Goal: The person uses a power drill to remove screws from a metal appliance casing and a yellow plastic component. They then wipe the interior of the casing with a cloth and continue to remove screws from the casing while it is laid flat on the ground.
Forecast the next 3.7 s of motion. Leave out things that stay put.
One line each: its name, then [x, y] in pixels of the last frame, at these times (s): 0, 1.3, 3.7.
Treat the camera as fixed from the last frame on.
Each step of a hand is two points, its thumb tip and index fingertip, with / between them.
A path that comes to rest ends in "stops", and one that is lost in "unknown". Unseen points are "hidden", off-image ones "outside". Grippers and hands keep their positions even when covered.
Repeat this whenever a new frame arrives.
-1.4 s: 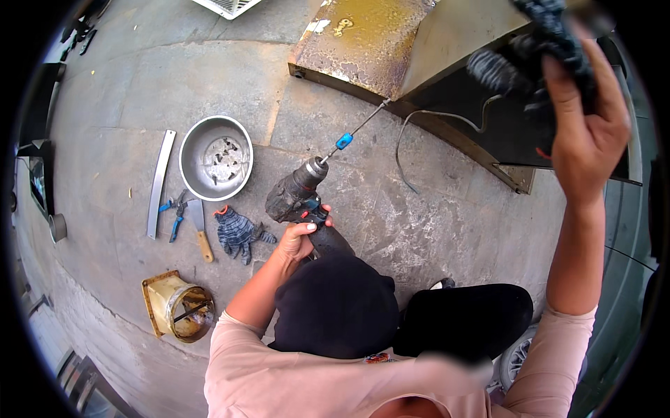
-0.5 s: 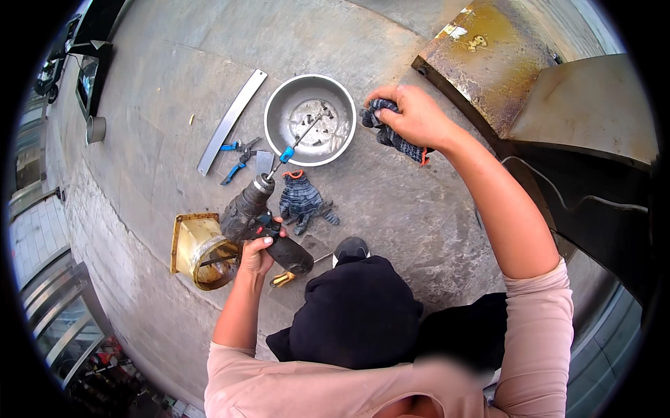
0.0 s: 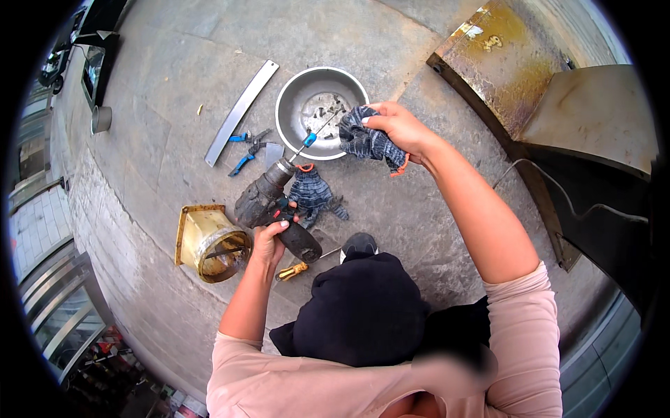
cordless power drill with blue bit holder: [265, 198] [412, 163] [417, 171]
left hand: [286, 225]/[283, 200] [425, 182]/[424, 170] [436, 182]/[437, 182]

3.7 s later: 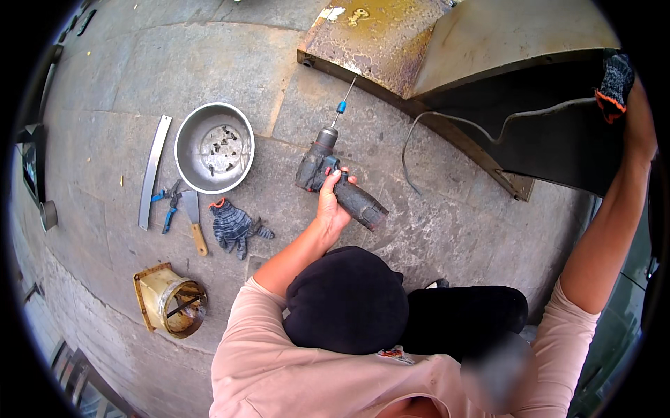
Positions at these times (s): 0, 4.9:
cordless power drill with blue bit holder: [317, 167] [261, 209]
left hand: [338, 171]/[342, 170] [278, 224]/[279, 215]

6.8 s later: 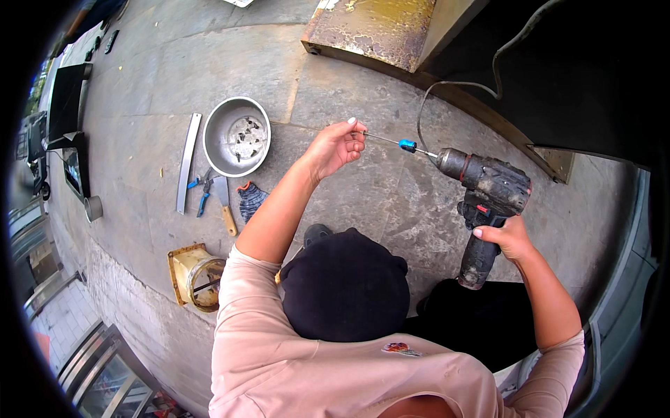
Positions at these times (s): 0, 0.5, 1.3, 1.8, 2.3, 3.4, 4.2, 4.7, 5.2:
cordless power drill with blue bit holder: [494, 184] [527, 187] [541, 239] [531, 245] [504, 224] [498, 219] [494, 218] [490, 249] [486, 252]
gray knit glove with orange cuff: hidden hidden hidden [510, 286] [531, 252] [526, 245] [522, 244] [525, 262] [526, 264]
left hand: [357, 126]/[361, 131] [251, 152]/[255, 140] [548, 198]/[539, 194] [540, 201]/[538, 204] [527, 184]/[519, 164] [509, 193]/[496, 176] [494, 236]/[486, 226] [513, 157]/[505, 158] [337, 94]/[304, 95]
right hand: [476, 233]/[479, 201] [513, 236]/[517, 198] [520, 254]/[525, 235] [522, 263]/[516, 233] [512, 241]/[522, 224] [507, 232]/[513, 221] [504, 232]/[510, 220] [504, 253]/[507, 239] [505, 257]/[506, 240]

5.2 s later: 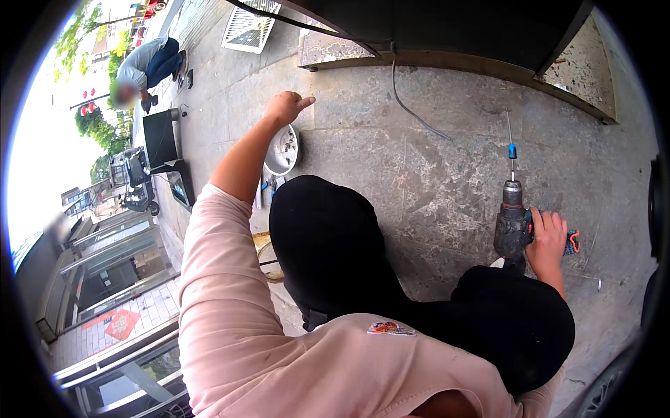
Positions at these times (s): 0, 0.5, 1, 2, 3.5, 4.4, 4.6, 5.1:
cordless power drill with blue bit holder: [513, 228] [542, 220] [548, 202] [555, 195] [507, 222] [511, 228] [540, 224] [568, 218]
gray knit glove with orange cuff: [571, 243] [585, 259] [588, 246] [596, 232] [573, 230] [574, 230] [588, 256] [603, 262]
left hand: [317, 100]/[299, 108] [305, 115]/[306, 109] [576, 165]/[561, 144] [575, 165]/[565, 143] [474, 84]/[463, 93] [273, 132]/[275, 125] [375, 106]/[379, 99] [582, 192]/[575, 165]
right hand: [542, 235]/[538, 210] [555, 238]/[561, 210] [561, 224]/[570, 201] [571, 213]/[575, 194] [535, 224]/[531, 204] [540, 227]/[532, 203] [562, 238]/[563, 213] [580, 239]/[589, 218]

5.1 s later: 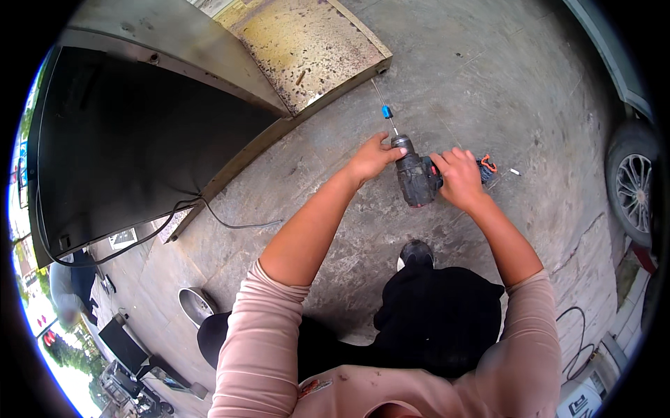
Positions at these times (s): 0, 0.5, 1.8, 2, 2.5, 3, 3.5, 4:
cordless power drill with blue bit holder: [417, 179] [420, 160] [423, 155] [421, 155] [420, 153] [420, 154] [420, 154] [425, 153]
gray knit glove with orange cuff: [486, 168] [485, 148] [489, 142] [487, 140] [484, 144] [483, 145] [485, 144] [488, 141]
left hand: [404, 150]/[387, 134] [415, 132]/[400, 116] [429, 150]/[415, 144] [436, 156]/[428, 155] [435, 157]/[427, 154] [434, 158]/[426, 155] [434, 157]/[425, 156] [438, 155]/[431, 153]
right hand: [446, 178]/[434, 158] [450, 157]/[438, 138] [453, 150]/[443, 137] [451, 151]/[441, 139] [448, 153]/[435, 133] [448, 153]/[436, 135] [448, 152]/[437, 134] [452, 150]/[440, 132]

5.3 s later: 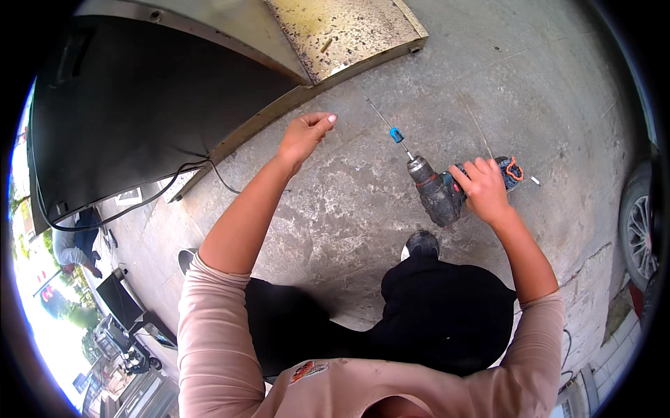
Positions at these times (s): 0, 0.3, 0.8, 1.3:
cordless power drill with blue bit holder: [439, 198] [401, 213] [485, 194] [426, 228]
gray knit glove with orange cuff: [509, 172] [467, 172] [458, 164] [447, 155]
left hand: [338, 118]/[338, 124] [286, 126]/[287, 138] [189, 278]/[187, 279] [213, 296]/[210, 293]
right hand: [469, 184]/[455, 167] [429, 197]/[407, 185] [500, 203]/[500, 187] [432, 144]/[425, 128]

